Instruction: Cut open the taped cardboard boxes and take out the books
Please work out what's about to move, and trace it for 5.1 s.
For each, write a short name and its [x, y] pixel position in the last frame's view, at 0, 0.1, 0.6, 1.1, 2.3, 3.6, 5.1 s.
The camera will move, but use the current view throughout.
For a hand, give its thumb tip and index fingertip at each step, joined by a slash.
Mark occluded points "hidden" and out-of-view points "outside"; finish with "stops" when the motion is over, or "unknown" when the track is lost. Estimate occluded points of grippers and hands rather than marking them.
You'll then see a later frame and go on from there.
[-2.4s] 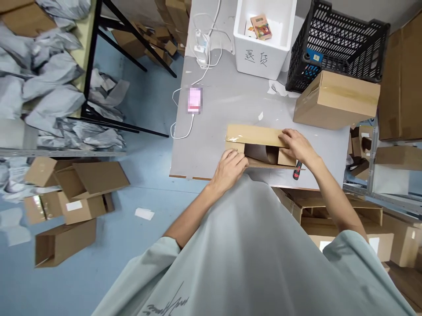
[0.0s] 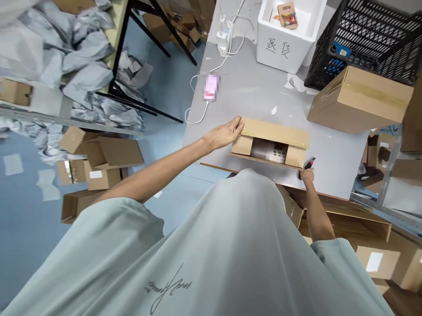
long cardboard box: [270, 145] [270, 145] [266, 144] [257, 152] [260, 151] [267, 145] [274, 146]
red and black utility knife: [308, 166] [310, 167] [260, 154] [212, 162] [192, 149] [356, 161] hidden
left hand: [236, 132]/[244, 123] [239, 134]/[244, 124] [245, 133]/[245, 127] [251, 145]/[258, 136] [254, 151]/[259, 143] [249, 131]/[256, 121] [256, 147]/[224, 107]
right hand: [297, 160]/[300, 162] [305, 159]/[305, 162] [277, 163]/[273, 151] [223, 178]/[228, 167] [208, 136]/[213, 149] [341, 163]/[349, 165] [311, 158]/[307, 163]

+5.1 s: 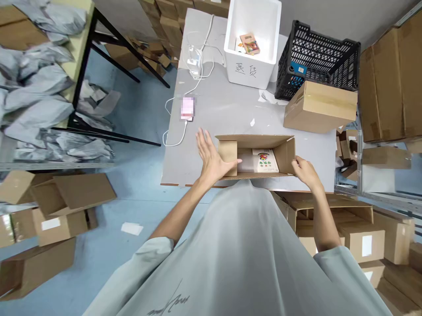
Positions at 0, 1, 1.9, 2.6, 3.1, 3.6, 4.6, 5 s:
long cardboard box: [256, 156] [248, 150] [248, 160] [242, 157] stops
children's math book: [265, 161] [265, 161] [256, 152] [262, 155] [249, 127] [270, 123] [267, 122] [256, 132]
left hand: [240, 160]/[203, 128] [203, 150]/[207, 138] [245, 171]/[245, 175] [243, 157]/[247, 151] [238, 143]/[235, 144] [253, 161]/[255, 149] [250, 162]/[255, 150] [234, 143]/[238, 144]
right hand: [291, 161]/[289, 166] [289, 156]/[288, 162] [250, 172]/[246, 170] [288, 154]/[277, 152] [269, 145]/[276, 131] [247, 151]/[255, 140] [245, 159]/[249, 144] [268, 149]/[263, 143]

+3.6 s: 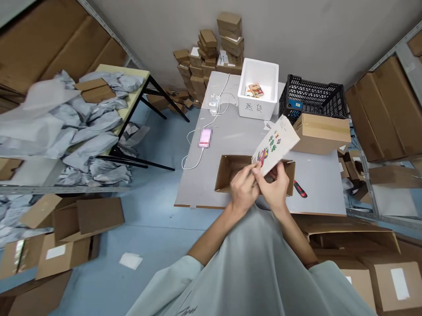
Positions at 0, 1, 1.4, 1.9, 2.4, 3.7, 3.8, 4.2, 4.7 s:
children's math book: [276, 146] [273, 145] [265, 152] [268, 140] [268, 150] [278, 138] [277, 138] [276, 146] [271, 142]
left hand: [264, 176]/[265, 166] [262, 175]/[266, 166] [249, 161]/[251, 163] [261, 166]/[262, 161] [252, 160]/[252, 162] [266, 167]/[270, 159] [266, 166]/[268, 156] [249, 147]/[250, 147] [256, 145]/[254, 147]
right hand: [259, 167]/[264, 158] [258, 173]/[260, 162] [276, 165]/[271, 161] [263, 168]/[268, 155] [278, 165]/[274, 162] [266, 162]/[268, 154] [273, 158]/[271, 156] [278, 157]/[275, 156] [285, 151]/[289, 144]

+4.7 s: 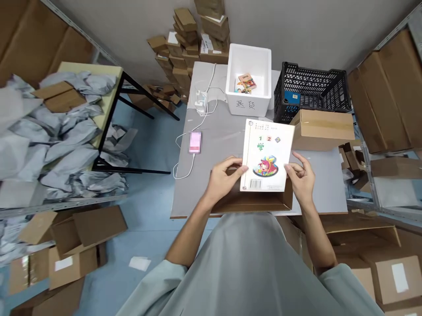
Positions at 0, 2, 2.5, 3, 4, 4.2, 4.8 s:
long cardboard box: [252, 193] [247, 188] [204, 217] [75, 298] outside outside outside
children's math book: [266, 156] [301, 101] hidden hidden hidden hidden hidden
left hand: [248, 166]/[247, 165] [220, 188]/[221, 192] [105, 303]/[142, 270] outside outside unknown
right hand: [284, 166]/[288, 154] [288, 185]/[281, 184] [219, 226]/[223, 221] outside/[47, 307] outside outside outside

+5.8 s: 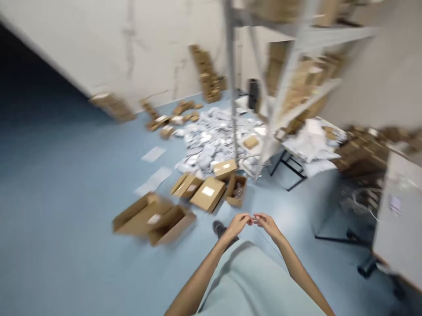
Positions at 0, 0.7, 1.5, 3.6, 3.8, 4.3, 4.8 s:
left hand: [251, 217]/[251, 223] outside outside outside outside unknown
right hand: [255, 215]/[254, 216] outside outside unknown

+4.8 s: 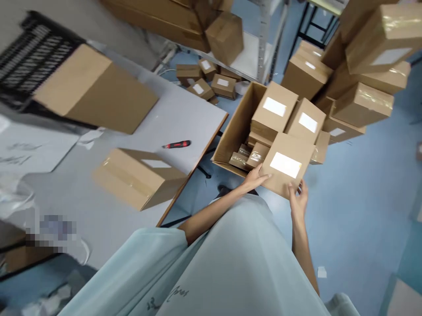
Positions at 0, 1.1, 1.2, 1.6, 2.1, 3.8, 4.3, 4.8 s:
small taped box with white label: [287, 164] [158, 151] [144, 151] [155, 149] stops
small taped box with white label: [307, 122] [307, 122] [307, 122] [307, 122] [304, 126] [72, 232] [89, 214] [89, 214]
left hand: [271, 175]/[270, 164] [173, 165]/[175, 152] [173, 162]/[171, 150] [243, 154]/[244, 142] [294, 144]/[290, 137] [98, 228]/[107, 222] [195, 154]/[196, 150] [266, 119]/[261, 108]
right hand: [290, 184]/[299, 176] [179, 144]/[185, 145] [205, 148]/[209, 150] [296, 154]/[298, 154] [308, 144]/[307, 145] [111, 246]/[122, 234] [251, 131]/[257, 127] unknown

